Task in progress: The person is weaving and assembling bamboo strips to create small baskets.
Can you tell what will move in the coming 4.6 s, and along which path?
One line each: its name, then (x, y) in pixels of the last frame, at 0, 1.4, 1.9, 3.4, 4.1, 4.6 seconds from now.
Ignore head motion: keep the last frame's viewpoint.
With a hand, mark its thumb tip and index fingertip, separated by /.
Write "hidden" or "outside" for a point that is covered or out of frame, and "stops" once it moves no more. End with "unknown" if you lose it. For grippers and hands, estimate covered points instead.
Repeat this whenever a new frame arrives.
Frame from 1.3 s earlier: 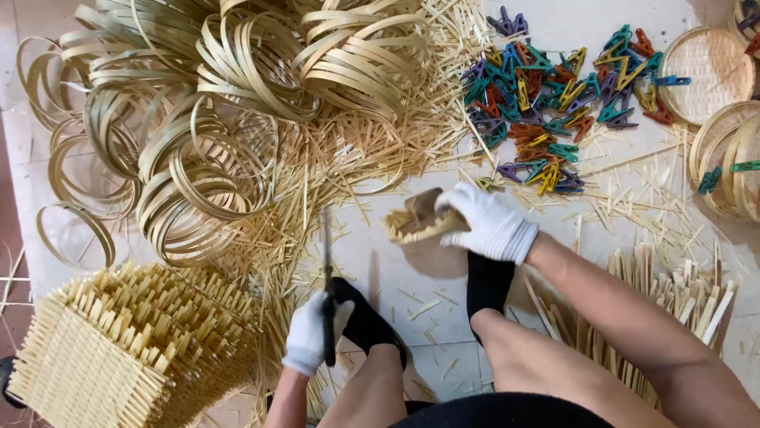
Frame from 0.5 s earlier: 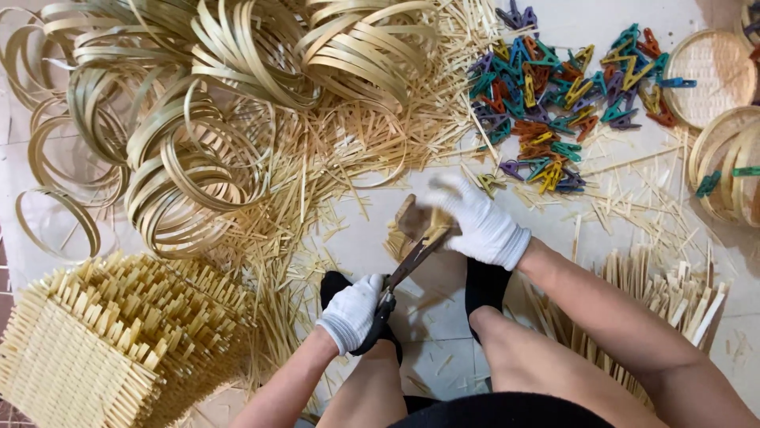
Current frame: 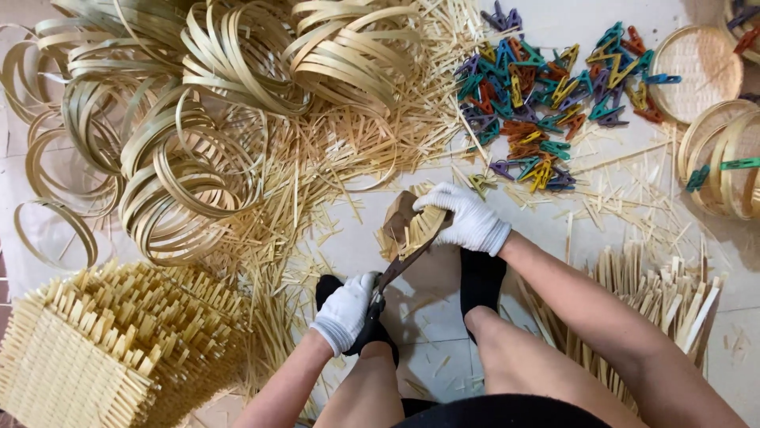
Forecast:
large black-handled scissors: (382, 283) (387, 268) (380, 281) (372, 294) (379, 285) (382, 280)
round wooden mold with block handle: (406, 218) (413, 204) (414, 209) (406, 218) (409, 215) (402, 212)
small round woven bamboo tray: (427, 228) (430, 216) (434, 213) (426, 221) (425, 225) (421, 221)
left hand: (377, 297)/(374, 279) (385, 282)/(379, 259) (377, 295)/(372, 279) (361, 311)/(358, 300) (372, 300)/(374, 278) (377, 294)/(375, 274)
right hand: (437, 239)/(418, 206) (442, 225)/(429, 197) (435, 231)/(435, 179) (441, 227)/(430, 185) (433, 234)/(433, 201) (423, 236)/(418, 193)

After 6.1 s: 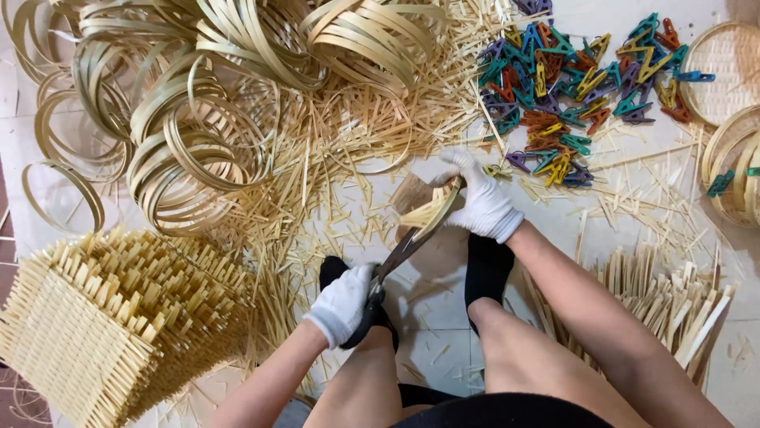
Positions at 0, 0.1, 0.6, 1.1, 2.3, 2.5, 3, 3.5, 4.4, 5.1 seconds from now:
large black-handled scissors: (381, 273) (388, 268) (370, 279) (380, 273) (378, 274) (375, 278) (361, 275) (311, 248) (315, 267) (315, 267)
round wooden mold with block handle: (416, 200) (411, 203) (416, 193) (418, 195) (418, 195) (416, 193) (408, 207) (445, 206) (406, 227) (416, 240)
small round woven bamboo tray: (437, 212) (432, 215) (436, 197) (442, 201) (439, 208) (438, 206) (422, 219) (449, 215) (408, 213) (413, 225)
left hand: (370, 294)/(374, 268) (384, 282)/(382, 258) (356, 298)/(356, 286) (370, 291)/(367, 281) (372, 286)/(370, 272) (368, 295)/(365, 288) (367, 295)/(357, 294) (335, 268)/(325, 258) (371, 208)/(378, 202) (392, 202)/(394, 206)
right hand: (434, 222)/(444, 156) (426, 225)/(435, 169) (441, 214)/(455, 134) (437, 214)/(453, 140) (441, 221)/(443, 186) (440, 219)/(441, 185) (423, 235)/(429, 195) (476, 210)/(488, 165) (434, 204)/(427, 195) (416, 195)/(420, 195)

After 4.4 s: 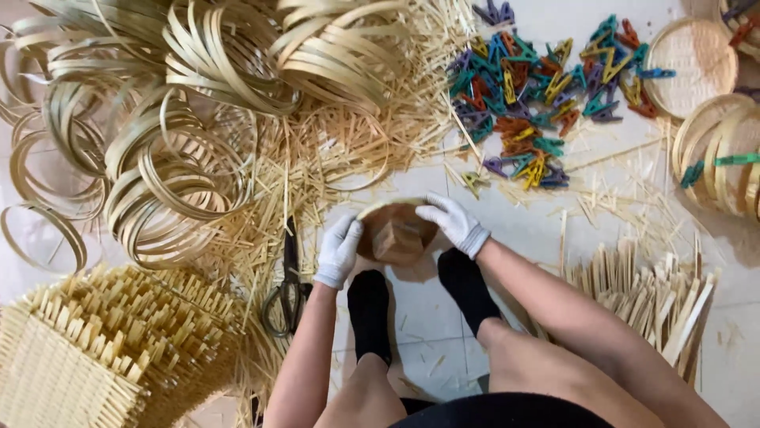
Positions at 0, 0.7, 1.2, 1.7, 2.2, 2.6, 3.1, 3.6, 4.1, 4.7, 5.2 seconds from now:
round wooden mold with block handle: (395, 235) (408, 247) (409, 252) (400, 240) (401, 243) (400, 231) (292, 227) stops
small round woven bamboo tray: (395, 221) (402, 232) (402, 232) (402, 231) (402, 233) (403, 237) (404, 242) (410, 245) (409, 234) (408, 250) (406, 234)
left hand: (358, 220)/(365, 213) (380, 211)/(383, 215) (396, 224)/(384, 209) (424, 267)/(429, 248) (428, 264)/(430, 250) (421, 246)/(417, 236) (366, 221)/(356, 212) (377, 227)/(371, 225) (370, 232)/(365, 224) (380, 229)/(378, 217) (375, 217)/(371, 207)
right hand: (420, 211)/(412, 202) (403, 203)/(407, 202) (410, 208)/(411, 205) (410, 205)/(412, 201) (410, 205)/(412, 201) (418, 202)/(418, 199) (412, 208)/(413, 202) (412, 213)/(418, 204) (441, 213)/(444, 204) (403, 207)/(400, 204) (421, 196)/(421, 193)

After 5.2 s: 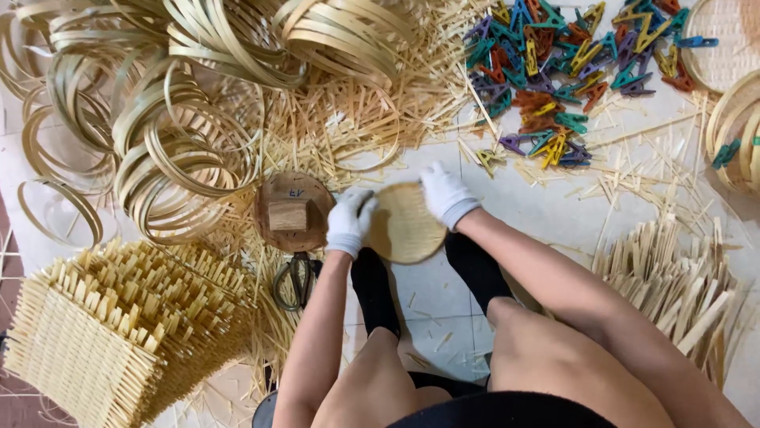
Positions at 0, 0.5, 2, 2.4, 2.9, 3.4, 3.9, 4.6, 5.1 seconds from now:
small round woven bamboo tray: (407, 222) (408, 237) (406, 215) (407, 218) (399, 232) (406, 235) stops
long thin bamboo strip: hidden hidden hidden hidden (606, 145) (493, 120) (507, 124) (487, 154) (492, 230)
left hand: (376, 204)/(372, 193) (384, 209)/(380, 206) (370, 233)/(362, 228) (370, 225)/(360, 222) (365, 226)/(354, 220) (369, 227)/(363, 222) (369, 231)/(366, 215) (381, 217)/(376, 205) (381, 214)/(379, 205)
right hand: (424, 183)/(423, 180) (400, 195)/(402, 194) (594, 244)/(608, 233) (606, 255)/(600, 250) (583, 142)/(578, 116) (395, 191)/(394, 180) (409, 197)/(404, 188) (408, 196)/(407, 190) (409, 202)/(411, 196)

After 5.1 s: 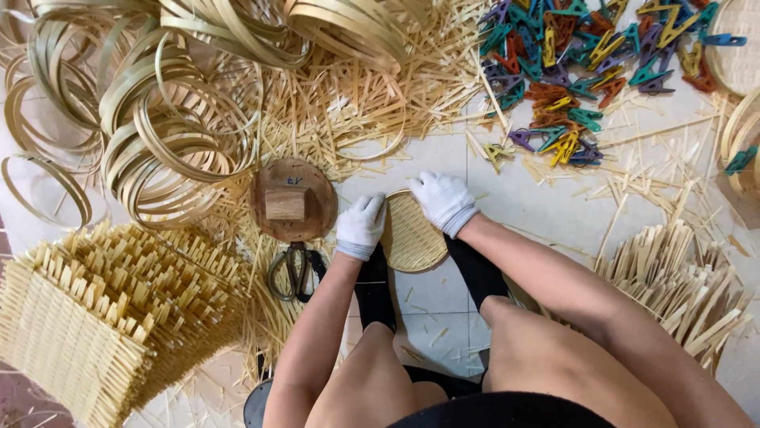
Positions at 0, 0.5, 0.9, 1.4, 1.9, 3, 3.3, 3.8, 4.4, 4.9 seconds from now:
small round woven bamboo tray: (413, 231) (413, 232) (412, 230) (408, 233) (430, 202) (415, 219) (418, 219) (419, 211) (421, 217) (420, 205)
long thin bamboo strip: (499, 224) (504, 225) (471, 219) (470, 204) (490, 78) (473, 113) (411, 183) (410, 168) (417, 178) (410, 166)
olive-yellow clothespin: (495, 153) (495, 153) (479, 156) (429, 182) (386, 205) (398, 257) (396, 259) (430, 256) (443, 259) hidden
left hand: (385, 204)/(383, 195) (384, 202)/(385, 196) (384, 204)/(385, 196) (385, 206)/(385, 195) (385, 218)/(384, 214) (384, 224)/(375, 226) (397, 198)/(383, 188) (385, 205)/(379, 205) (379, 213)/(391, 179) (389, 194)/(393, 180)
right hand: (415, 193)/(417, 187) (419, 195)/(426, 180) (470, 168)/(485, 143) (405, 195)/(392, 181) (410, 161)/(403, 159) (424, 188)/(419, 177) (425, 183)/(421, 179) (426, 164)/(437, 153) (437, 185)/(441, 177) (427, 165)/(440, 161)

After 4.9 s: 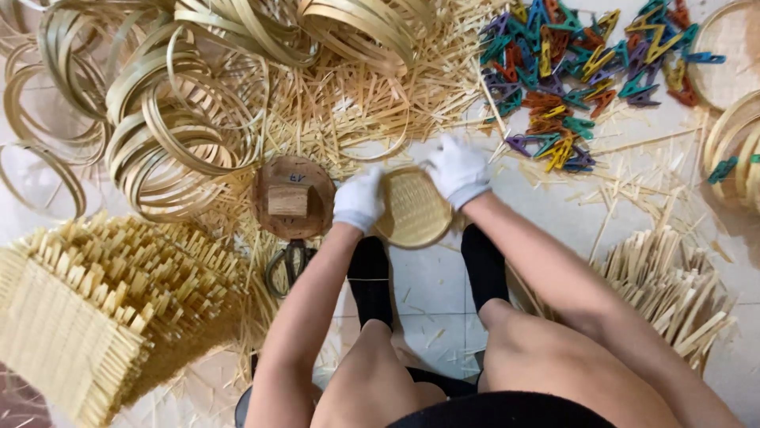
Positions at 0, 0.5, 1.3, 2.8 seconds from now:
small round woven bamboo tray: (412, 207) (407, 218) (403, 227) (399, 233)
long thin bamboo strip: (404, 168) (396, 180) (387, 191) (390, 195)
left hand: (382, 195)/(386, 181) (370, 226)/(377, 182) (375, 213)/(369, 205) (372, 203)/(369, 203)
right hand: (421, 167)/(433, 163) (417, 185)/(413, 178) (397, 189)/(400, 184) (399, 198)/(403, 193)

